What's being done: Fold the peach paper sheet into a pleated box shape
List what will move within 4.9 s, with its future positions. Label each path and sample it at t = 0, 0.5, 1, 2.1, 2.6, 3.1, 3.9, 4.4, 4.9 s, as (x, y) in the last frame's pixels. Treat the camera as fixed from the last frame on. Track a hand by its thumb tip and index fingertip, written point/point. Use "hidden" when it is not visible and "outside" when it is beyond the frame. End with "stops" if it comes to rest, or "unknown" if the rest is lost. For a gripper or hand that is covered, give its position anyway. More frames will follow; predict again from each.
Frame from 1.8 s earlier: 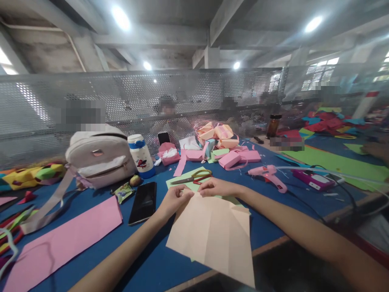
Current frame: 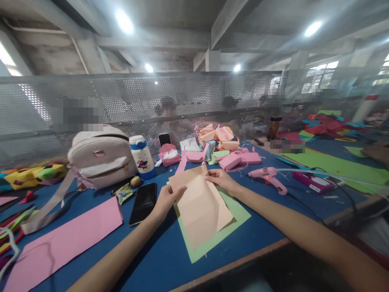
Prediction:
peach paper sheet: (200, 206) (199, 210) (203, 216) (201, 223) (201, 222) (200, 222) (199, 213) (198, 211) (199, 206)
left hand: (188, 186)/(183, 193) (190, 188)/(187, 191) (194, 195)/(196, 187) (192, 196)/(198, 192) (191, 196)/(198, 191) (193, 197)/(198, 191) (190, 190)/(191, 185) (189, 187)/(191, 191) (185, 183)/(188, 191)
right hand: (203, 178)/(205, 180) (205, 180)/(203, 177) (203, 184)/(199, 184) (208, 162)/(208, 157) (208, 161)/(209, 156) unknown

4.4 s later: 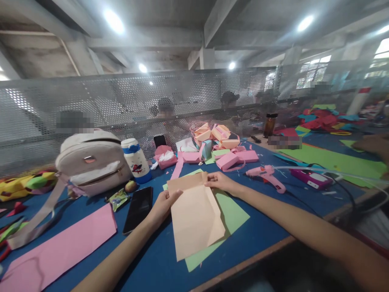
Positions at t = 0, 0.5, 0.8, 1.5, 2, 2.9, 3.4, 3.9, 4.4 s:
peach paper sheet: (194, 215) (196, 210) (199, 218) (201, 214) (202, 211) (200, 212) (201, 210) (199, 209) (199, 207)
left hand: (184, 190)/(187, 194) (180, 187)/(184, 195) (187, 195)/(186, 198) (184, 198)/(188, 194) (183, 199)/(191, 197) (183, 197)/(187, 186) (184, 189)/(184, 180) unknown
right hand: (202, 186)/(203, 184) (203, 183)/(202, 182) (203, 187)/(201, 185) (205, 175)/(202, 178) (202, 182)/(201, 181) (202, 181)/(199, 179) (202, 179)/(200, 177) (201, 189)/(198, 177) (201, 185)/(200, 177)

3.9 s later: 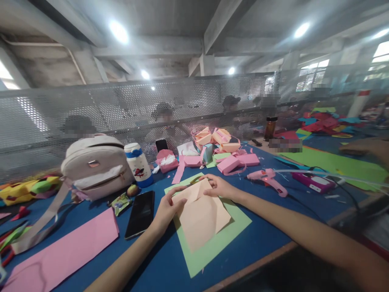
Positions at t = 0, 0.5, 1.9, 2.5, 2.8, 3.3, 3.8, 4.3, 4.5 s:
peach paper sheet: (201, 213) (201, 211) (209, 231) (215, 227) (212, 229) (215, 223) (221, 220) (223, 234) (224, 235)
right hand: (203, 193)/(200, 181) (203, 189)/(201, 180) (202, 190)/(207, 187) (205, 180)/(205, 185) (203, 190)/(204, 191) (204, 187)/(205, 188) (205, 184)/(206, 187) (200, 198)/(205, 200) (200, 197)/(206, 200)

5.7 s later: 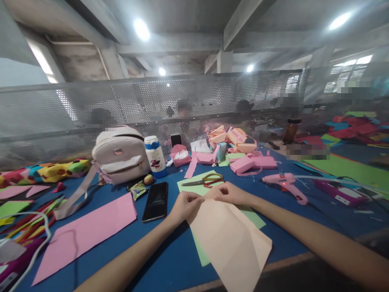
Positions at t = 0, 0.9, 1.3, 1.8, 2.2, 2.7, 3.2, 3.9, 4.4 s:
peach paper sheet: (230, 239) (229, 238) (229, 238) (229, 237) (228, 235) (227, 234) (226, 231) (224, 228) (222, 228)
left hand: (206, 197)/(203, 204) (205, 198)/(206, 202) (204, 198)/(206, 201) (204, 196)/(206, 199) (206, 196)/(205, 195) (204, 196)/(206, 195) (203, 196)/(206, 195) (202, 193)/(202, 194) (201, 195)/(203, 196)
right hand: (213, 199)/(225, 196) (214, 197)/(224, 196) (213, 198)/(222, 197) (213, 195)/(222, 197) (213, 188)/(217, 196) (213, 189)/(216, 192) (215, 189)/(214, 190) (215, 192)/(217, 192) (218, 195)/(217, 195)

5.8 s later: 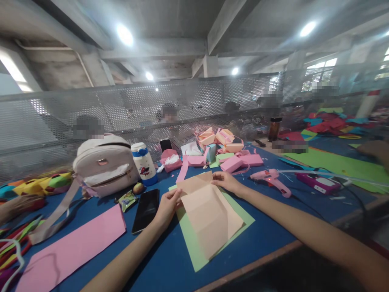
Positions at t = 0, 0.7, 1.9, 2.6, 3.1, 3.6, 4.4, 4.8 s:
peach paper sheet: (209, 213) (210, 223) (217, 231) (218, 229) (218, 226) (211, 210) (209, 209) (207, 208)
left hand: (184, 187)/(185, 196) (188, 192)/(183, 203) (192, 209)/(204, 207) (189, 218)/(192, 215) (212, 287)/(219, 226) (201, 216)/(203, 211) (227, 256)/(228, 223) (231, 268)/(232, 220)
right hand: (209, 182)/(211, 182) (208, 191)/(212, 189) (213, 203)/(207, 208) (234, 197)/(228, 199) (238, 219)/(233, 223) (229, 206)/(237, 214) (230, 210)/(230, 206) (230, 211)/(223, 214)

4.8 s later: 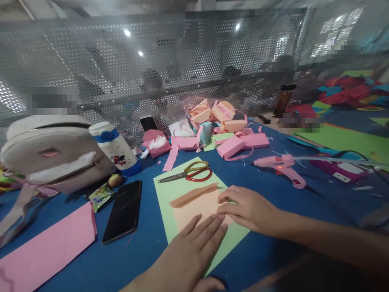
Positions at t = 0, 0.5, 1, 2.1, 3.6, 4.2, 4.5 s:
peach paper sheet: (198, 210) (203, 220) (202, 218) (202, 223) (198, 216) (198, 216) (196, 221)
left hand: outside/(231, 229) (202, 228)/(203, 221) (202, 230)/(202, 229) (191, 224)/(195, 224) outside/(225, 242) outside/(212, 248) (187, 291)/(194, 256)
right hand: (228, 212)/(219, 214) (230, 223)/(220, 209) (227, 222)/(223, 213) (205, 218)/(206, 220) (208, 216)/(209, 220) (205, 217)/(208, 220) (205, 218)/(209, 221)

